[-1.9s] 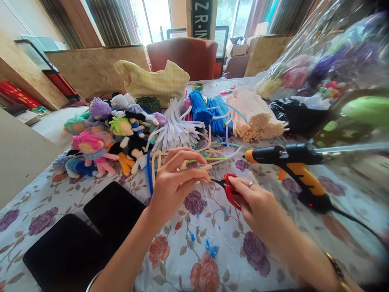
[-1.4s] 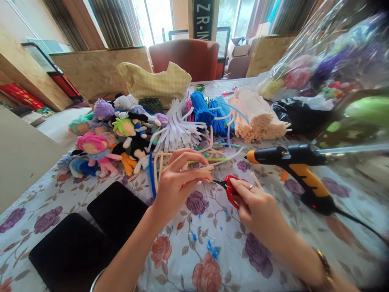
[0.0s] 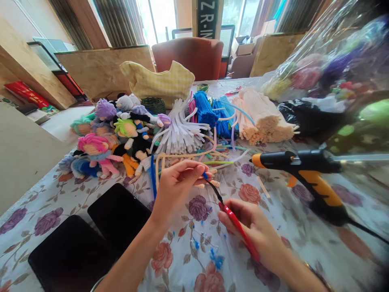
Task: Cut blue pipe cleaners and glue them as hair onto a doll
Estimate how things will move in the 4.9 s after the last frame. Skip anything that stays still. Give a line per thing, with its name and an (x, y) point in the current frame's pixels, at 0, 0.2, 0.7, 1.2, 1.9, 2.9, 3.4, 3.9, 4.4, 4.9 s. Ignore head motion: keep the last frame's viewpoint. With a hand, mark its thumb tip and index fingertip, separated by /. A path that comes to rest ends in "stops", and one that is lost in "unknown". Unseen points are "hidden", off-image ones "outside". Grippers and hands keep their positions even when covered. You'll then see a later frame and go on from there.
red-handled scissors: (231, 217) (230, 218) (229, 215) (229, 216) (234, 212) (233, 209) (234, 209) (233, 210) stops
left hand: (207, 165)/(208, 171) (208, 166)/(208, 172) (208, 167)/(209, 173) (208, 168)/(209, 175) (207, 165)/(207, 172) (208, 166)/(199, 173) (209, 170)/(205, 166) (205, 173)/(205, 160) stops
right hand: (211, 216)/(227, 226) (212, 214)/(225, 226) (213, 212)/(230, 225) (212, 213)/(229, 224) (215, 210)/(233, 224) (220, 203)/(231, 222) (219, 203)/(230, 222) (215, 207)/(230, 221) (214, 211)/(227, 220) (214, 211)/(227, 218)

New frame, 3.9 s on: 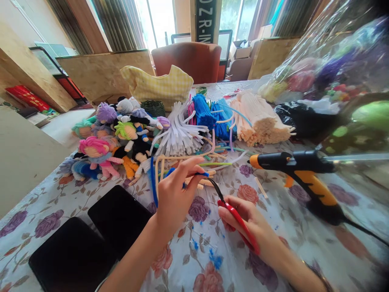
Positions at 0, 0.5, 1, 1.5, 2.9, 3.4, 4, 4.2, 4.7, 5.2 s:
short blue pipe cleaner piece: (204, 174) (203, 176) (205, 176) (205, 177) (211, 173) (212, 174) (213, 175) stops
left hand: (203, 174)/(203, 161) (203, 174)/(204, 162) (203, 174)/(205, 162) (203, 173)/(205, 163) (208, 169)/(207, 173) (210, 171)/(209, 174) stops

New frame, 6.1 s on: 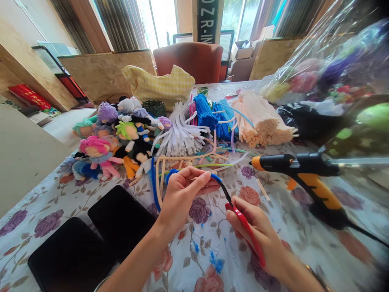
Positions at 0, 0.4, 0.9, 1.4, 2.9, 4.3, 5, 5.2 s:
short blue pipe cleaner piece: (215, 177) (215, 178) (215, 177) (215, 177) (215, 178) (216, 179) (213, 176) (208, 172)
left hand: (213, 172)/(210, 178) (214, 173)/(211, 179) (213, 173)/(210, 179) (214, 172)/(210, 179) (213, 173)/(211, 179) (215, 174)/(211, 180) (211, 171)/(209, 177) (206, 167)/(205, 174)

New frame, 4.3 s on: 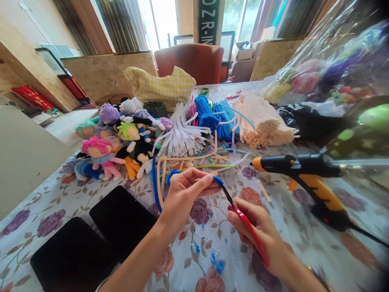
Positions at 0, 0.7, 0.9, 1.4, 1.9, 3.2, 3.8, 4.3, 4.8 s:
red-handled scissors: (239, 215) (238, 220) (242, 210) (235, 202) (236, 199) (237, 214) (237, 214) (237, 214) (235, 200)
short blue pipe cleaner piece: (217, 179) (214, 177) (209, 172) (210, 172) (215, 178) (229, 196) (230, 194) (227, 192) (220, 180)
left hand: (216, 175)/(212, 181) (212, 171)/(210, 178) (207, 168)/(206, 174) (207, 168)/(207, 173) (216, 173)/(213, 175) (232, 191)/(229, 197) (235, 198)/(233, 195) (235, 194)/(231, 196) (224, 182)/(223, 184)
right hand: (224, 211)/(240, 226) (222, 216)/(240, 229) (227, 205)/(240, 221) (230, 199)/(235, 205) (235, 201)/(233, 194) (232, 196)/(231, 205) (234, 196)/(231, 203) (230, 197)/(227, 202) (235, 201)/(236, 198)

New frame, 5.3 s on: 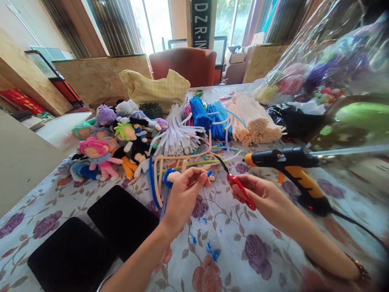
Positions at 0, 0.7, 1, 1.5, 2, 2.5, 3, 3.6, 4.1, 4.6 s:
red-handled scissors: (236, 183) (235, 203) (235, 203) (234, 202) (234, 204) (233, 203) (233, 204) (233, 204) (233, 203) (232, 200)
left hand: (210, 171)/(209, 178) (201, 170)/(203, 178) (201, 170)/(203, 177) (201, 171)/(202, 177) (202, 171)/(202, 179) (202, 172)/(203, 178) (201, 171)/(203, 179) (201, 171)/(202, 178) (202, 171)/(203, 179) (206, 171)/(209, 179)
right hand: (231, 186)/(229, 188) (219, 199)/(236, 212) (218, 200)/(236, 212) (216, 202)/(237, 212) (219, 199)/(235, 212) (216, 203)/(235, 212) (216, 202)/(235, 212) (217, 201)/(237, 213) (219, 199)/(236, 212) (221, 193)/(230, 211)

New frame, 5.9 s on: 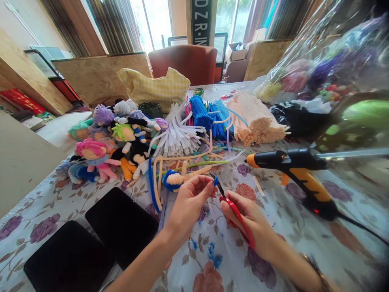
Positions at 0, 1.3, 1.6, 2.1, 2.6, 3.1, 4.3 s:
left hand: (219, 180)/(217, 184) (219, 186)/(208, 183) stops
right hand: (217, 202)/(231, 217) (219, 201)/(229, 217) (218, 204)/(226, 217) (219, 202)/(225, 216) (219, 202)/(227, 218) (220, 203)/(227, 218) (225, 203)/(230, 219)

